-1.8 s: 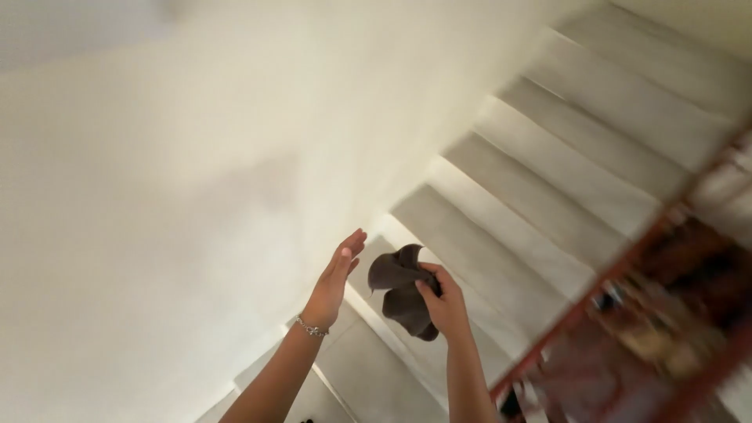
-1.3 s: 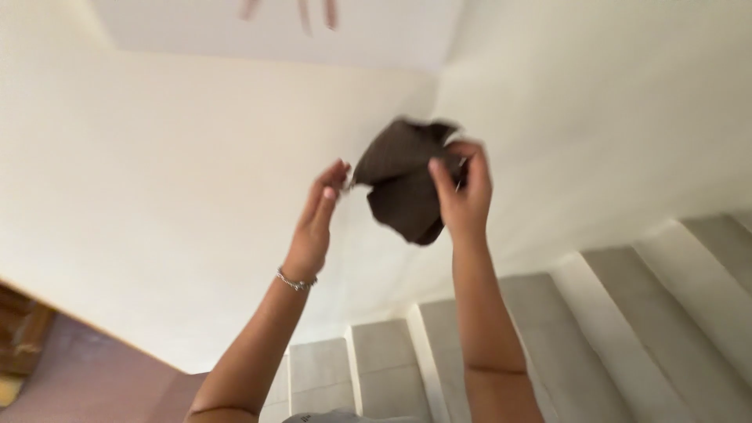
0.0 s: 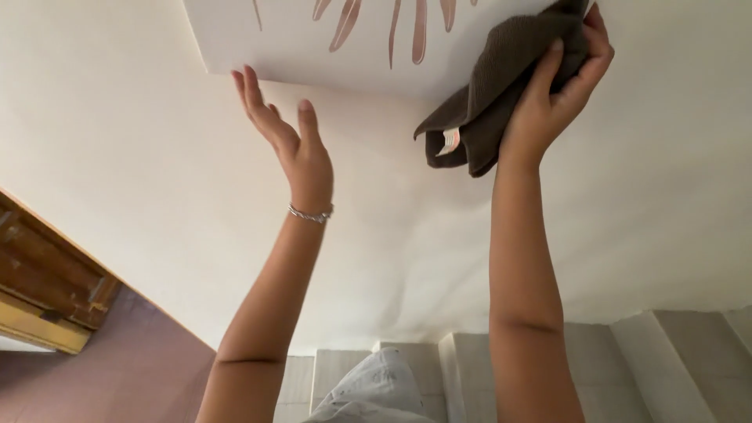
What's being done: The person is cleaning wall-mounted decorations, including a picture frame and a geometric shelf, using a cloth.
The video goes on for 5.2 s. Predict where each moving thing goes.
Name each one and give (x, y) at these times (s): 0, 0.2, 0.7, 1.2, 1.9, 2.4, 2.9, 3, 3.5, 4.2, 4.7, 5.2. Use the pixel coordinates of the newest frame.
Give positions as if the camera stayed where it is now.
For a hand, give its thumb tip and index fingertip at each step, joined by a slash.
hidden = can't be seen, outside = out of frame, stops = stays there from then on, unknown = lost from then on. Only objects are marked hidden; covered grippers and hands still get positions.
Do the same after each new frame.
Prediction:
dark brown cleaning cloth: (499, 88) (499, 82) (507, 123) (530, 128) outside (502, 41) outside (489, 45) outside outside hidden outside
left hand: (302, 101)/(251, 71) (325, 102)/(260, 73) (333, 104)/(274, 98) (300, 125)/(277, 122) (401, 61)/(337, 12) (390, 63)/(358, 20) (381, 60)/(353, 22) (375, 61)/(353, 22) (377, 81)/(345, 51) (384, 58)/(338, 12) (369, 51)/(321, 10) (367, 63)/(319, 17)
right hand: (558, 44)/(572, 29) (552, 42)/(570, 25) (538, 87)/(559, 67) (560, 85)/(581, 67) outside (492, 38)/outside outside (455, 53)/outside unknown

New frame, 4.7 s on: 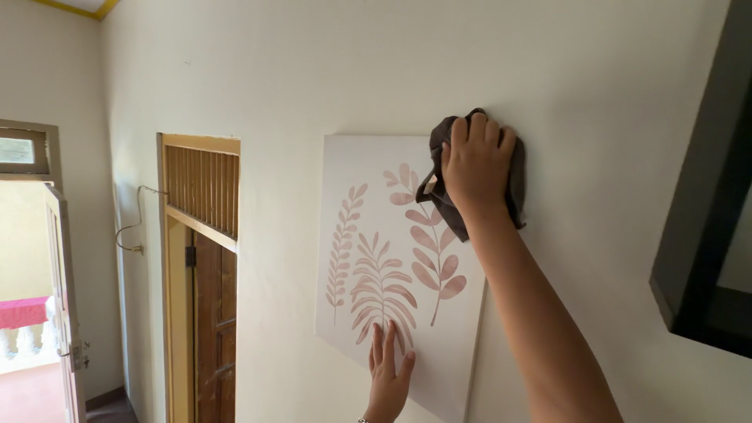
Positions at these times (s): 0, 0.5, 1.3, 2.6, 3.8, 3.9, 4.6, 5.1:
dark brown cleaning cloth: (472, 174) (398, 162) (331, 162) (330, 363) outside outside (354, 368) outside
left hand: (410, 353)/(392, 322) (406, 359)/(388, 326) (388, 389)/(375, 357) (337, 421)/(332, 407) (346, 377)/(348, 363) (345, 373)/(344, 359) (319, 390)/(311, 375) (375, 357)/(358, 330)
right hand: (447, 144)/(461, 127) (375, 134)/(383, 122) (310, 151)/(313, 143) (304, 362)/(307, 358) (415, 418)/(409, 403) outside/(443, 407) (333, 371)/(328, 347) (333, 394)/(342, 367)

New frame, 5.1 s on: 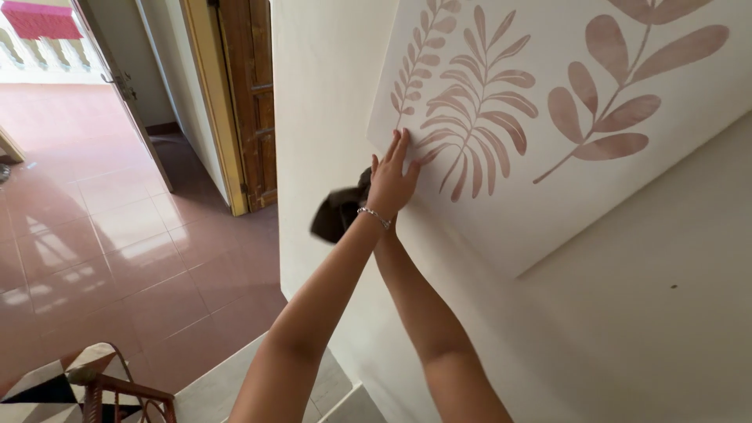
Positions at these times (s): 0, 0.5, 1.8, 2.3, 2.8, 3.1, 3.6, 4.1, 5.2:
dark brown cleaning cloth: (343, 209) (366, 197) hidden (513, 100) outside (403, 32) (424, 161) (498, 228) (486, 220)
left hand: (415, 161)/(403, 129) (393, 177)/(408, 135) (411, 178)/(384, 163) (407, 174)/(381, 158) (400, 174)/(377, 159) (375, 167)/(375, 158) (364, 165)/(372, 154) (387, 161)/(375, 148) (381, 159)/(368, 146)
right hand: (363, 184)/(374, 162) (405, 176)/(394, 162) unknown

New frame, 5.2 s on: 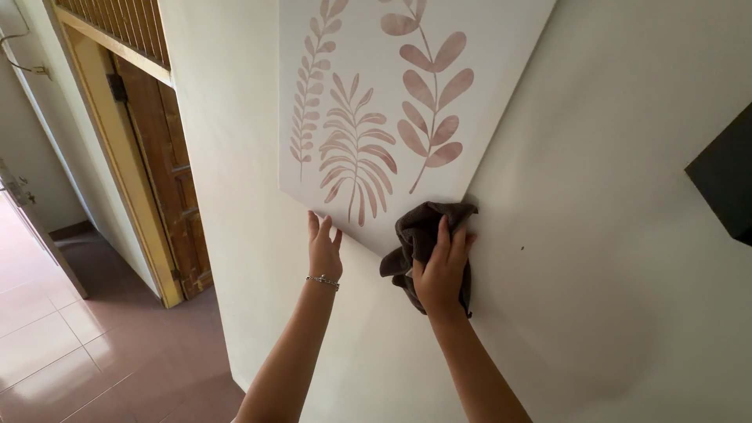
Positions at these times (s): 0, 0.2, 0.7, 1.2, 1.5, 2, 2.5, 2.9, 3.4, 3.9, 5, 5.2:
dark brown cleaning cloth: (430, 249) (427, 251) (481, 286) (483, 283) (559, 281) (578, 256) (592, 288) (611, 311) (592, 308) (594, 305) (598, 279) (569, 263)
left hand: (327, 219)/(313, 210) (326, 220)/(311, 210) (347, 242)/(328, 213) (410, 280)/(410, 246) (451, 283)/(453, 246) (493, 260)/(512, 235) (505, 279)/(518, 258) (512, 285)/(532, 262) (534, 303)/(559, 280) (504, 277)/(528, 257) (556, 247)/(533, 222) (541, 255)/(533, 233)
right hand: (419, 254)/(444, 221) (416, 255)/(442, 223) (482, 282)/(507, 265) (487, 283)/(498, 249) (543, 282)/(587, 269) (593, 251)/(597, 224) (601, 287)/(602, 260) (622, 304)/(630, 277) (595, 301)/(609, 283) (614, 315)/(628, 283) (586, 215)/(587, 213) (542, 224)/(569, 180)

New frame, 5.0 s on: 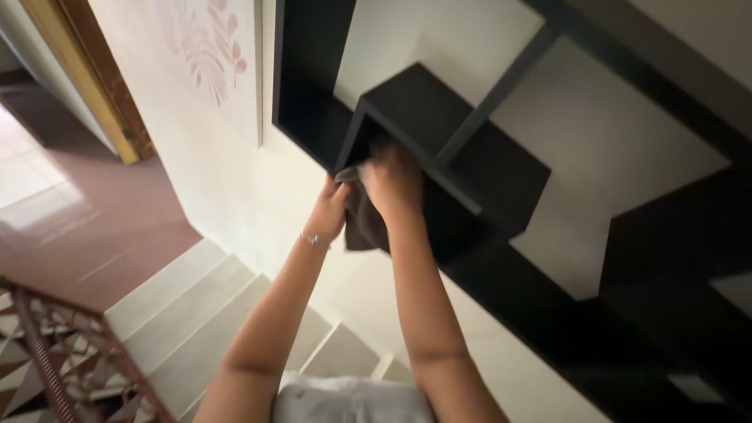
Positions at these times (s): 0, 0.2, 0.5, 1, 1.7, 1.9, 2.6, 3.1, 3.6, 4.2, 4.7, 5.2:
dark brown cleaning cloth: (369, 206) (361, 193) (359, 201) (397, 237) (469, 185) (475, 209) (491, 191) (426, 279) (467, 218) (378, 128) (373, 133) (364, 177)
left hand: (349, 182)/(348, 162) (340, 186)/(347, 170) (329, 186)/(335, 169) (341, 187)/(345, 175) (389, 207)/(382, 180) (392, 207)/(384, 180) (389, 204)/(385, 179) (381, 203)/(381, 179) (383, 210)/(388, 198) (313, 188)/(312, 167) (292, 190)/(296, 171) (292, 194)/(296, 176)
right hand: (369, 164)/(379, 161) (347, 165)/(376, 135) (356, 170)/(376, 148) (375, 226)/(393, 205) (445, 143)/(460, 129) (433, 184)/(438, 163) (522, 181)/(508, 163) (459, 249)/(471, 236) (404, 175)/(418, 169) (339, 65)/(388, 98) (314, 91)/(361, 71) (363, 182)/(366, 156)

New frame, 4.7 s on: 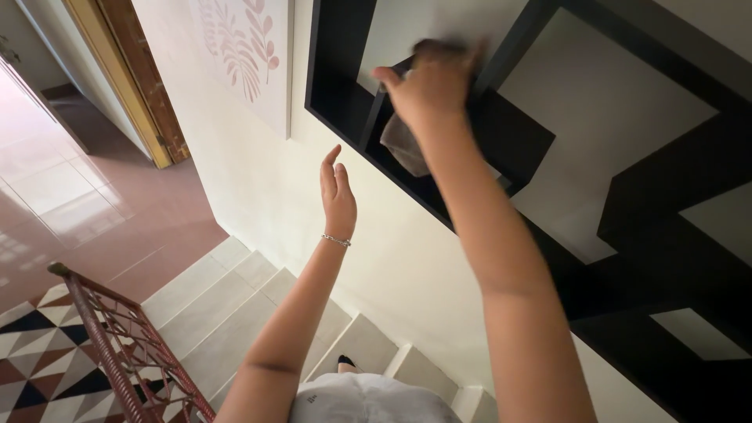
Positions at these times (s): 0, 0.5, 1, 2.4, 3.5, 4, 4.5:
dark brown cleaning cloth: (421, 106) (407, 152) (381, 124) (427, 136) (437, 160) (347, 77) (333, 111)
left hand: (338, 163)/(341, 146) (337, 168)/(340, 152) (340, 171)/(343, 157) (333, 169)/(337, 156) (348, 177)/(356, 165) (297, 164)/(303, 149) (286, 160)/(296, 148)
right hand: (369, 62)/(411, 45) (405, 157)/(410, 130) (432, 106)/(421, 83) (483, 145)/(471, 111) (419, 177)/(417, 161) (326, 99)/(361, 70) (304, 123)/(323, 112)

